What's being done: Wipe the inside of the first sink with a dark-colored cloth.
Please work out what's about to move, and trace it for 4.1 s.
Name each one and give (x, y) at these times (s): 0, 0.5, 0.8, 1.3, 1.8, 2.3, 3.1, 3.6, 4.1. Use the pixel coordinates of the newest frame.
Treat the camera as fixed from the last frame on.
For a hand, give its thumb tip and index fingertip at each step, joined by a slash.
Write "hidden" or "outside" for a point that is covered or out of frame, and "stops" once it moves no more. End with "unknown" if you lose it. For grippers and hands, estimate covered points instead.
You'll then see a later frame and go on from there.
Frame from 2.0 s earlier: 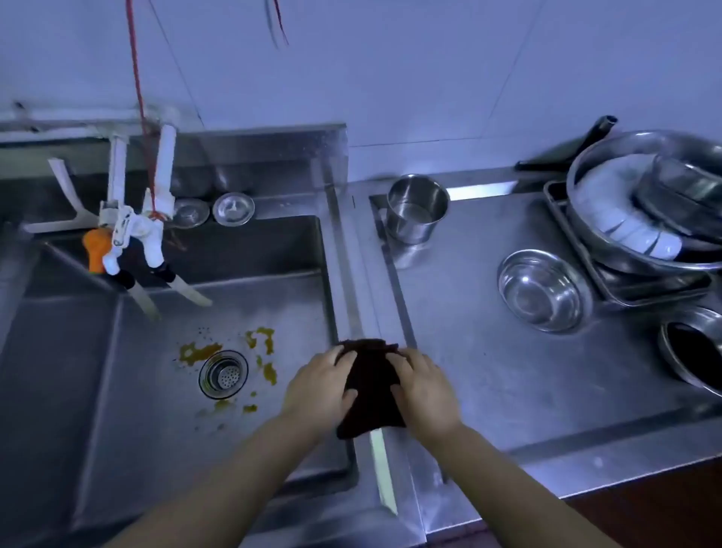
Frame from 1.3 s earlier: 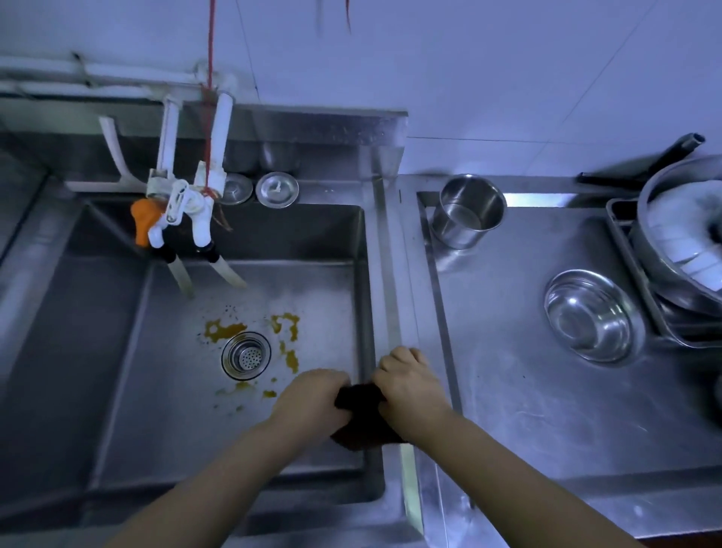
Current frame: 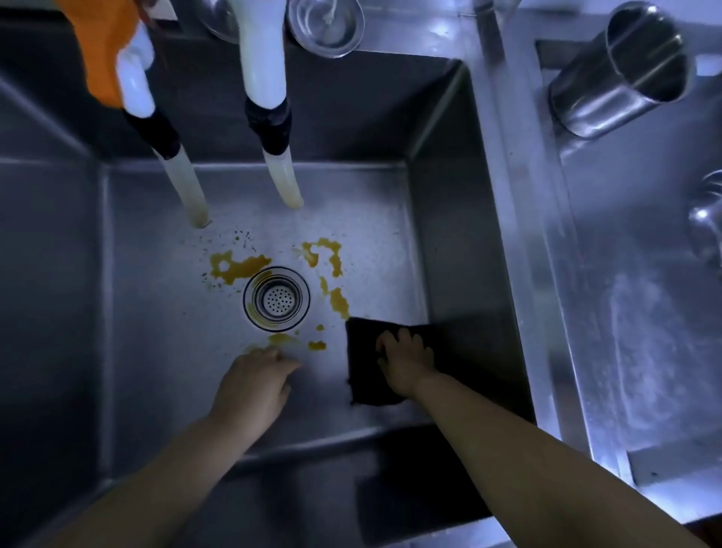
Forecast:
dark brown cloth: (386, 359) (383, 319) (384, 332) (376, 214) (371, 218) (365, 365) (317, 198) (335, 299) (350, 381)
left hand: (280, 396)/(295, 371) (276, 373)/(232, 308) (270, 377)/(224, 317) (270, 379)/(225, 316) (266, 379)/(226, 317) (262, 378)/(224, 315) (265, 382)/(222, 315) (260, 384)/(222, 318) (161, 428)/(150, 390)
right hand: (381, 356)/(381, 347) (365, 340)/(373, 305) (360, 344)/(378, 303) (352, 228)/(367, 189) (347, 231)/(358, 194) (350, 403)/(349, 351) (294, 215)/(296, 171) (310, 323)/(315, 278) (354, 433)/(331, 366)

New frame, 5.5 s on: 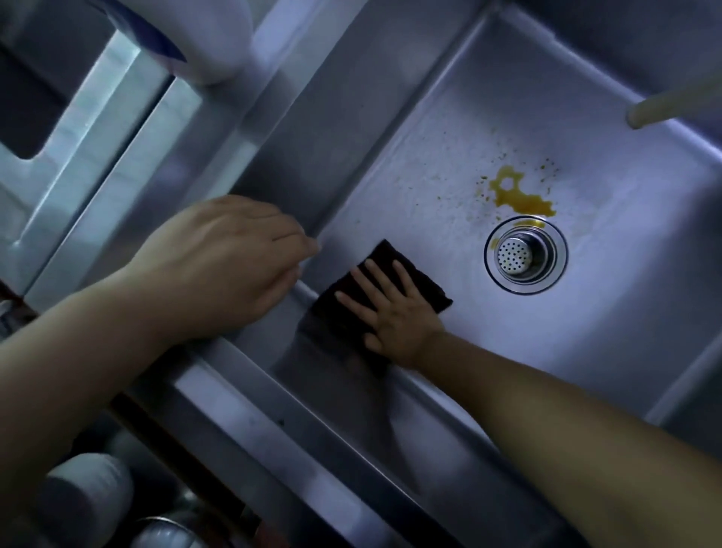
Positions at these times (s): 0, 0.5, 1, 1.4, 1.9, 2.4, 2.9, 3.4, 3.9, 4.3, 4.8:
dark brown cloth: (376, 301) (360, 270) (516, 370) (431, 272) (422, 151) (494, 58) (441, 190) (458, 156) (526, 83) (662, 176) (666, 254)
left hand: (301, 260)/(313, 247) (301, 271)/(303, 259) (300, 284)/(295, 267) (353, 260)/(351, 244) (372, 243)/(373, 220) (379, 213)/(375, 201) (377, 217)/(367, 213) (376, 228)/(373, 218) (379, 247)/(392, 213) (392, 271)/(440, 227) (363, 267)/(413, 215)
right hand: (365, 334)/(340, 290) (336, 303)/(318, 258) (487, 401)/(482, 346) (402, 301)/(401, 246) (378, 164)/(416, 117) (454, 67)/(489, 21) (402, 209)/(421, 156) (422, 179)/(434, 125) (486, 96)/(508, 44) (613, 179)/(647, 134) (620, 231)/(688, 220)

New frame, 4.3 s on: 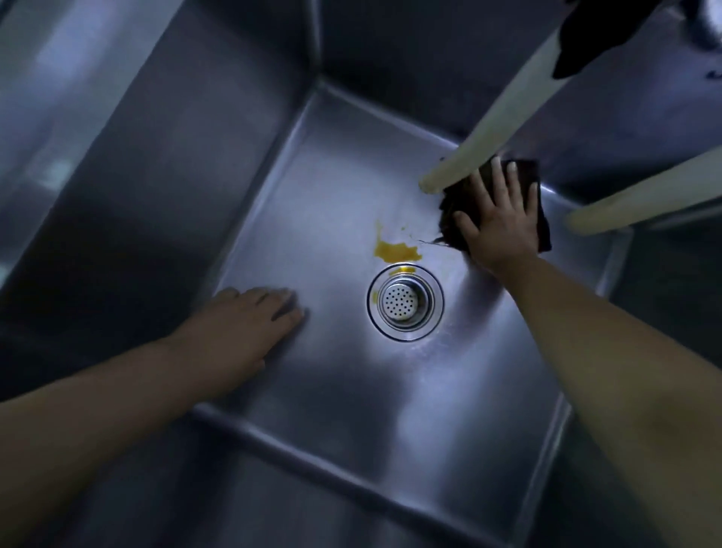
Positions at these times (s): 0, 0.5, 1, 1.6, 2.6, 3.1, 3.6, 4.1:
dark brown cloth: (495, 208) (520, 273) (363, 245) (459, 348) (364, 216) (496, 260) (430, 357) (418, 321)
left hand: (268, 357)/(308, 297) (240, 357)/(283, 287) stops
right hand: (459, 216)/(474, 173) (480, 260)/(527, 240) (325, 258)/(348, 212) (419, 359)/(441, 312) (327, 233)/(341, 185) (456, 265)/(480, 226) (391, 351)/(421, 316) (376, 330)/(402, 305)

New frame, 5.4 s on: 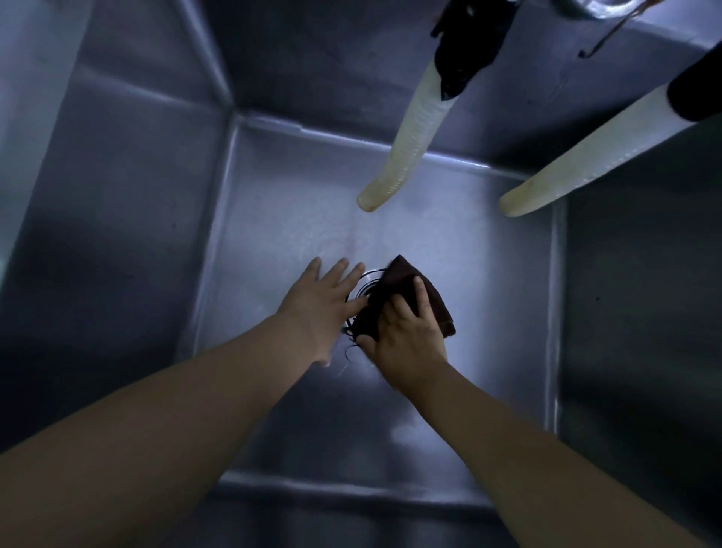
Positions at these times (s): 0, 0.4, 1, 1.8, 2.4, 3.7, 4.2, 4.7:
dark brown cloth: (404, 305) (406, 311) (405, 311) (303, 332) (460, 274) (485, 345) (357, 214) (274, 158)
left hand: (331, 354)/(374, 288) (328, 353)/(372, 287) (328, 358)/(372, 289) (246, 318)/(241, 252) (269, 323)/(273, 270) (266, 393)/(276, 306) (263, 387)/(274, 302) (262, 377)/(274, 301)
right hand: (361, 340)/(364, 310) (368, 317)/(367, 322) (358, 335)/(367, 318) (284, 366)/(259, 330) (433, 292)/(433, 258) (454, 367)/(457, 323) (323, 236)/(332, 195) (247, 186)/(243, 143)

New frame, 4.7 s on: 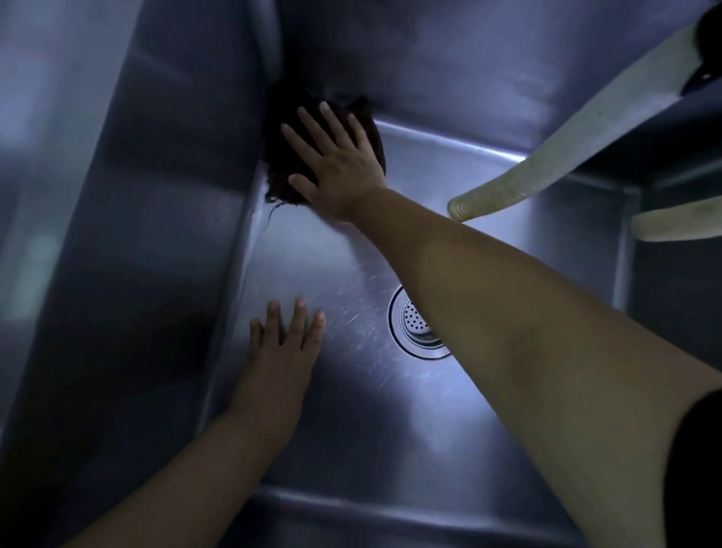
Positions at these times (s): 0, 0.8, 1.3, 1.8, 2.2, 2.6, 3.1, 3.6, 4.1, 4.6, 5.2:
dark brown cloth: (323, 147) (547, 264) (508, 272) (584, 261) (552, 422) (520, 330) (498, 430) (354, 302) (292, 322) (353, 442) (505, 426)
left hand: (300, 385)/(317, 304) (297, 379)/(320, 307) (375, 383)/(385, 329) (372, 387)/(381, 336) (385, 385)/(396, 334) (332, 401)/(338, 335) (211, 532)/(211, 478) (230, 473)/(228, 419) (214, 458)/(222, 414) (216, 475)/(215, 437) (229, 494)/(225, 458)
right hand: (293, 176)/(290, 129) (510, 278)/(531, 239) (469, 294)/(479, 247) (550, 264)/(568, 223) (517, 444)/(517, 388) (483, 359)/(484, 307) (467, 465)/(453, 404) (331, 338)/(319, 286) (263, 363)/(252, 307) (344, 490)/(309, 451) (474, 460)/(463, 399)

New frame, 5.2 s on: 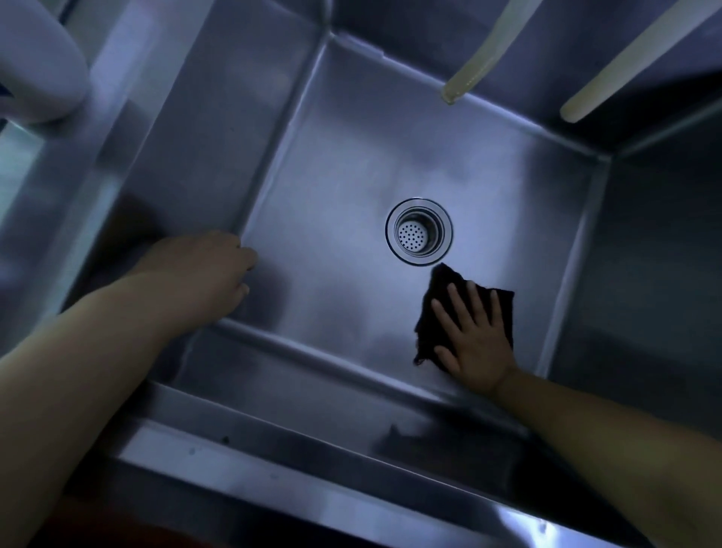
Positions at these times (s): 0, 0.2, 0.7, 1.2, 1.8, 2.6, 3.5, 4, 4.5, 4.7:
dark brown cloth: (465, 319) (379, 327) (380, 336) (521, 263) (504, 363) (498, 299) (405, 159) (415, 302) (508, 232) (501, 279)
left hand: (249, 287)/(248, 270) (249, 286)/(250, 268) (280, 296)/(300, 266) (357, 302)/(370, 278) (355, 299)/(367, 285) (337, 279)/(343, 257) (327, 249)/(328, 231) (304, 243)/(302, 232) (299, 240)/(296, 229) (293, 238)/(288, 233)
right hand: (436, 343)/(435, 296) (357, 358)/(341, 315) (372, 366)/(349, 335) (488, 272)/(505, 236) (492, 331)/(534, 348) (475, 273)/(520, 276) (370, 170)/(387, 135) (395, 328)/(383, 285) (477, 243)/(497, 210) (475, 292)/(487, 258)

